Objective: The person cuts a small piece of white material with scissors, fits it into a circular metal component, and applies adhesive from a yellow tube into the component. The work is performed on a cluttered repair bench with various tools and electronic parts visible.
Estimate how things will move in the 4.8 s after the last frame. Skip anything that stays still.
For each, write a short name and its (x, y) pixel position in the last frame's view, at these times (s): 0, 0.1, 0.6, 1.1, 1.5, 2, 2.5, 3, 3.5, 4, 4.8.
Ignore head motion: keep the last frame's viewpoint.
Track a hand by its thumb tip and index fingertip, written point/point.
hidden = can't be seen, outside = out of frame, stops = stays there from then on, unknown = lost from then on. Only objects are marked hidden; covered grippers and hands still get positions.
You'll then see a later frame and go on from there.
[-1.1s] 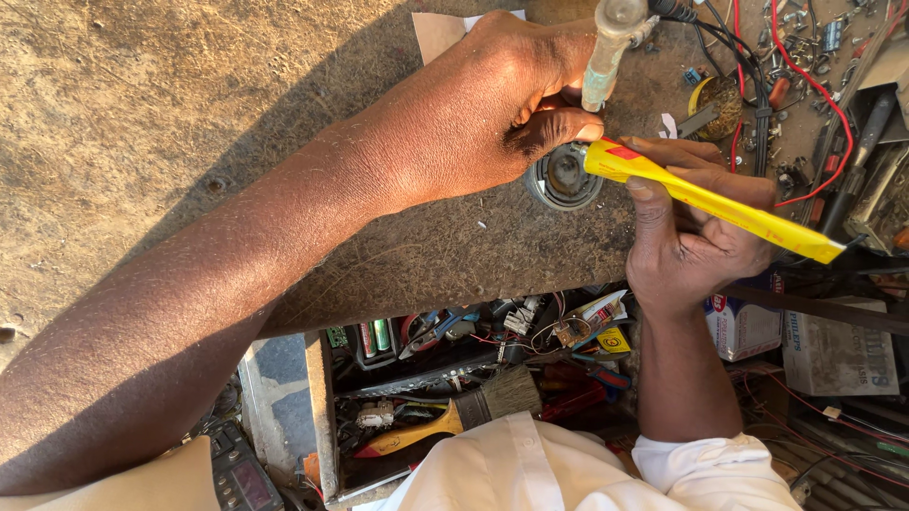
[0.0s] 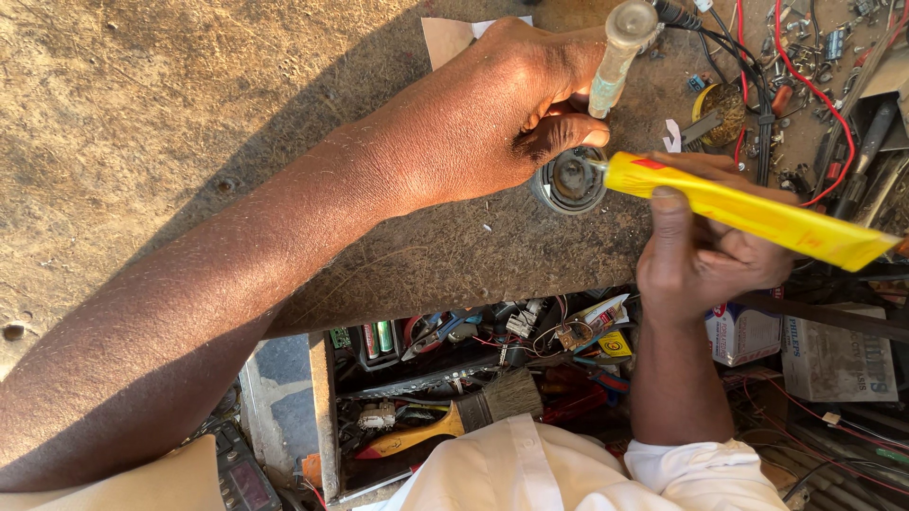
yellow adhesive tube: (746, 210) (764, 200) (789, 163) (768, 161) (758, 165) (755, 168) (750, 173) (743, 184) (756, 184) stops
screwdriver with translucent greenish handle: (612, 72) (612, 73) (607, 76) (604, 80) (605, 80) (607, 74) (605, 74) (604, 54) (604, 73) (607, 78) (607, 81)
left hand: (603, 140)/(588, 93) (606, 140)/(581, 96) (595, 145)/(584, 104) (599, 146)/(578, 104) (596, 145)/(568, 109) (596, 143)/(567, 105) (597, 145)/(565, 107) (602, 133)/(551, 104) (602, 147)/(562, 116) stops
right hand: (671, 186)/(711, 178) (704, 189)/(756, 181) (750, 171)/(757, 170) (716, 168)/(739, 162) (689, 168)/(730, 159) (685, 168)/(726, 161) (676, 173)/(721, 168) (671, 181)/(716, 166) (691, 180)/(737, 175) (692, 180)/(736, 174) (682, 176)/(725, 168)

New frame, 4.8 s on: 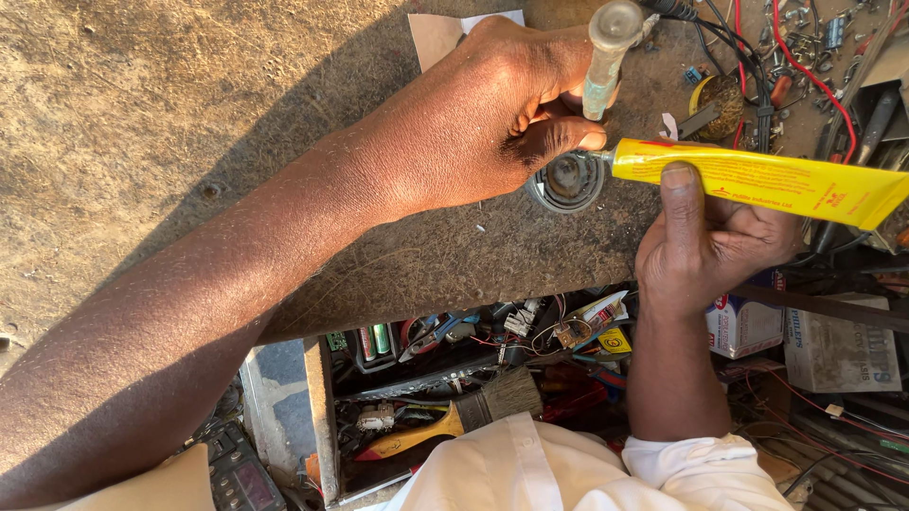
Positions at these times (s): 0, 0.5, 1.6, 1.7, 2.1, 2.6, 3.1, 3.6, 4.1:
yellow adhesive tube: (753, 179) (761, 184) (750, 190) (749, 192) (772, 195) (777, 197) (776, 193) stops
screwdriver with translucent greenish handle: (602, 75) (602, 78) (603, 79) (604, 79) (603, 80) (600, 79) (593, 70) (591, 88) (594, 104)
left hand: (597, 142)/(559, 107) (596, 145)/(554, 111) (596, 145)/(571, 106) (597, 144)/(570, 106) (600, 144)/(561, 107) (594, 148)/(577, 107) (590, 144)/(583, 115) (592, 158)/(596, 124) (587, 161)/(580, 136)
right hand: (681, 170)/(724, 161) (693, 179)/(734, 177) (678, 184)/(716, 183) (675, 185)/(721, 181) (716, 196)/(774, 182) (723, 213)/(760, 179) (728, 214)/(741, 190) (736, 206)/(752, 180) (732, 209)/(753, 177)

